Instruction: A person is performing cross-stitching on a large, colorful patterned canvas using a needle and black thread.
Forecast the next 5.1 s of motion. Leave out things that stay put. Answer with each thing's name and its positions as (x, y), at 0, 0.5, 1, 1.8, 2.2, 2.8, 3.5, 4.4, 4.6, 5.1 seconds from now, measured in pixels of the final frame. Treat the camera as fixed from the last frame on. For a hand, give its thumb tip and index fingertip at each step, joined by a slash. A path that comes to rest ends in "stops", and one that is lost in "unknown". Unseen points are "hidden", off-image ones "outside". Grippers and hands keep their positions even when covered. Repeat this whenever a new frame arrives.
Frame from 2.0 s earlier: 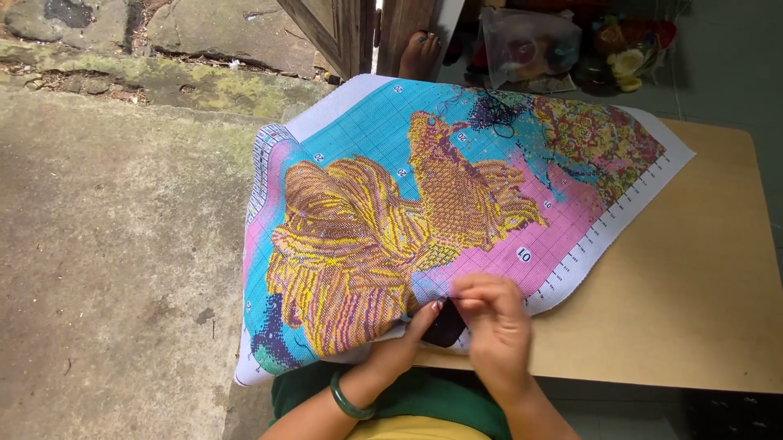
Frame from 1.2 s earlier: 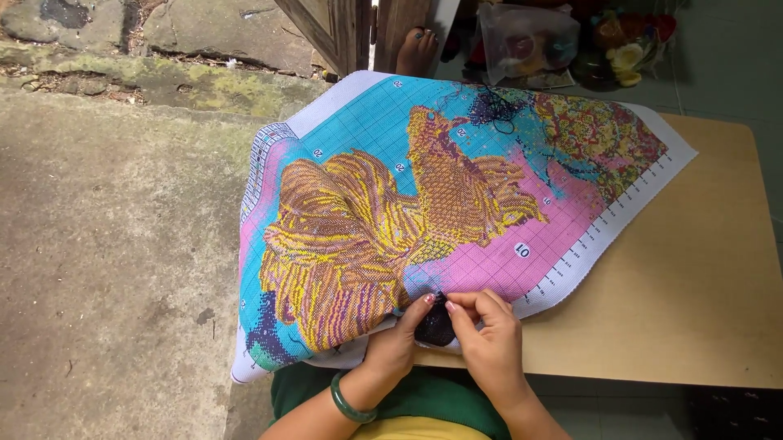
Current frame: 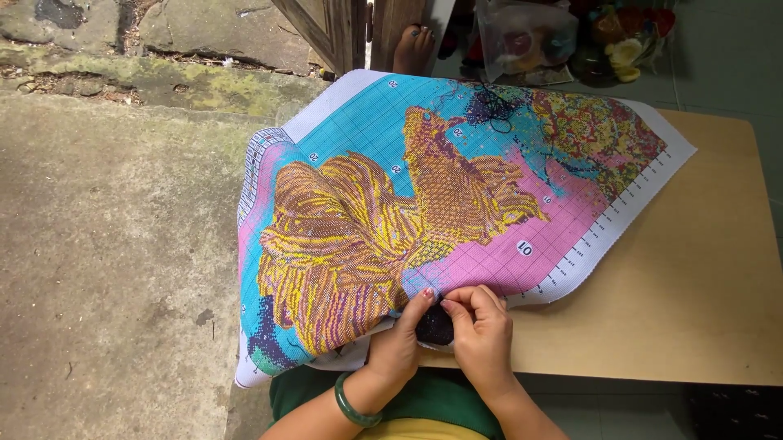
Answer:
needle with black thread: (438, 299) (437, 300) (434, 291) (440, 301) (439, 298) (440, 299) (439, 295) (433, 291) (430, 291) (475, 280)
right hand: (449, 301)/(448, 305) (446, 301)/(447, 304) (444, 288)/(439, 288) (449, 311)/(444, 301) (446, 305)/(442, 301) (446, 305)/(441, 299) (445, 302)/(442, 298) (439, 290)/(435, 268) (443, 289)/(435, 290) (482, 287)/(479, 283)

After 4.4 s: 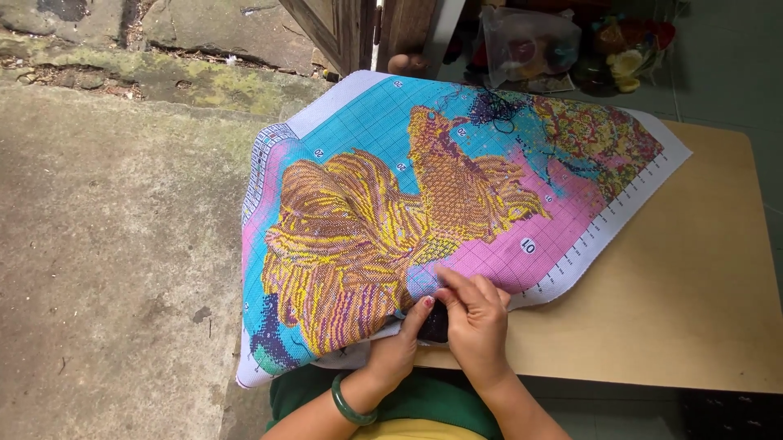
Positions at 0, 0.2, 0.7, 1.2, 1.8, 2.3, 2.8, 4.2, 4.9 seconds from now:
needle with black thread: (436, 292) (433, 292) (478, 282) (443, 297) (443, 299) (440, 297) (438, 301) stops
right hand: (441, 292)/(438, 270) (445, 290)/(438, 291) (484, 290)/(482, 285) (449, 303)/(444, 298) (449, 306)/(444, 301) (448, 301)/(447, 302) (445, 304)/(444, 306) stops

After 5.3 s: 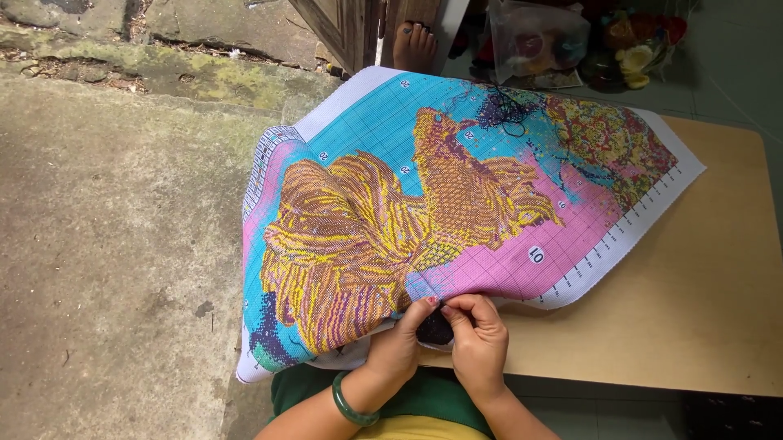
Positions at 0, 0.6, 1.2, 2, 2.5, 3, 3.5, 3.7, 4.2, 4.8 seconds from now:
needle with black thread: (440, 303) (441, 300) (435, 293) (504, 281) (442, 288) stops
right hand: (447, 308)/(446, 307) (446, 307)/(458, 300) (442, 290)/(437, 292) (515, 266)/(512, 272) (452, 288)/(442, 291) (472, 296)/(448, 295) (460, 294)/(451, 297) (472, 289)/(448, 294) (451, 291)/(446, 295) (463, 289)/(445, 286)

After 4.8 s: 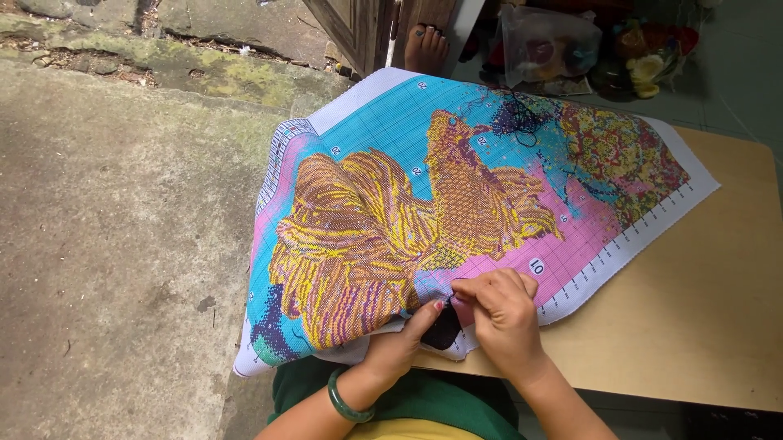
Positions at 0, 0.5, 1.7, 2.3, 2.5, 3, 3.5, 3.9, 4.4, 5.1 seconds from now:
colorful goldfish cross-stitch canvas: (454, 221) (455, 222) (451, 218) (452, 220) (451, 219) (455, 221) (456, 222) (450, 221) (464, 243) (497, 258)
needle with black thread: (453, 290) (454, 310) (447, 302) (447, 301) (447, 300) (444, 307) (445, 307) (439, 299) (494, 292) (474, 248)
left hand: (440, 305)/(438, 284) (441, 308)/(443, 296) (433, 300)/(425, 277) (435, 302)/(432, 286) (437, 304)/(431, 286) (434, 298)/(423, 281) (439, 304)/(436, 290) (435, 310)/(442, 285) (437, 320)/(434, 300) (410, 330)/(407, 303)
right hand: (471, 292)/(453, 288) (474, 313)/(460, 326) (456, 309)/(451, 307) (456, 308)/(452, 307) (453, 307)/(452, 308) (448, 313)/(450, 315) (450, 308)/(468, 309) (445, 299)/(442, 294) (504, 275)/(499, 280) (489, 251)/(487, 249)

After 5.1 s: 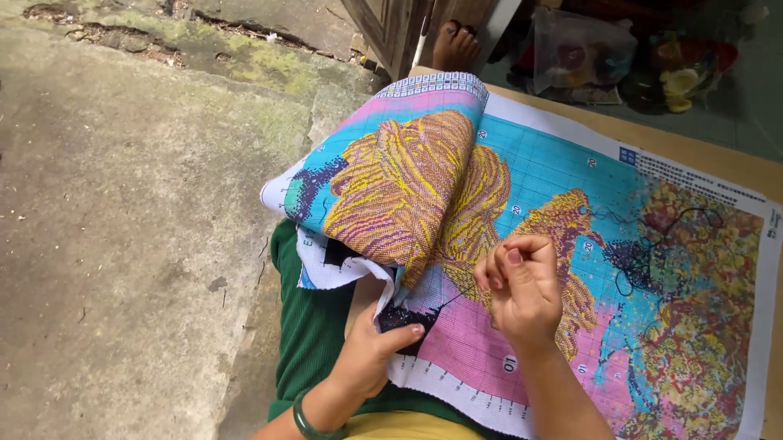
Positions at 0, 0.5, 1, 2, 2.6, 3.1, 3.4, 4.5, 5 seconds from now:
needle with black thread: (495, 251) (444, 299) (457, 298) (475, 267) (447, 283) (434, 285) stops
left hand: (422, 328)/(420, 301) (427, 305)/(424, 274) (428, 305)/(424, 276) (427, 311)/(421, 302) (440, 302)/(447, 294) (427, 300)/(430, 302) (415, 300)/(412, 303) (411, 292)/(423, 284) (415, 281)/(407, 287)
right hand: (510, 255)/(509, 253) (445, 311)/(445, 291) (464, 301)/(466, 303) (488, 273)/(485, 264) (453, 289)/(454, 284) (441, 293)/(444, 289) (439, 287)/(437, 289) stops

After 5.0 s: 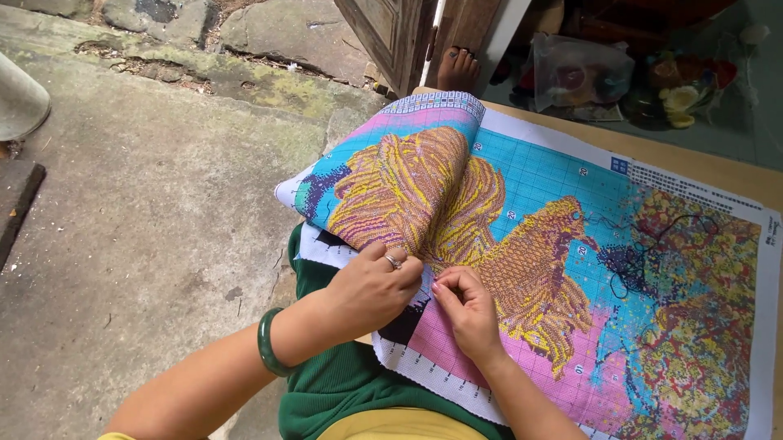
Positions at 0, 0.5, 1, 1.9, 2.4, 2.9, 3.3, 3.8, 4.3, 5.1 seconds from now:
needle with black thread: (432, 281) (421, 278) (451, 245) (457, 243) (458, 234) (442, 255) (444, 257) (442, 266) (449, 270) (460, 275)
left hand: (414, 279)/(407, 285) (407, 253)/(399, 252) (391, 208)/(392, 215) (461, 250)/(456, 260) (445, 236)/(444, 244) (443, 248)/(431, 256) (448, 248)/(439, 252) (449, 242)/(442, 252) (452, 301)/(442, 265) (464, 287)/(454, 283)
right hand: (436, 286)/(436, 291) (436, 278)/(432, 263) (449, 256)/(449, 262) (464, 236)/(457, 222) (475, 232)/(478, 240) (428, 296)/(428, 279) (419, 320)/(429, 290) (427, 293)/(430, 298) (456, 267)/(458, 274) (461, 270)/(462, 283)

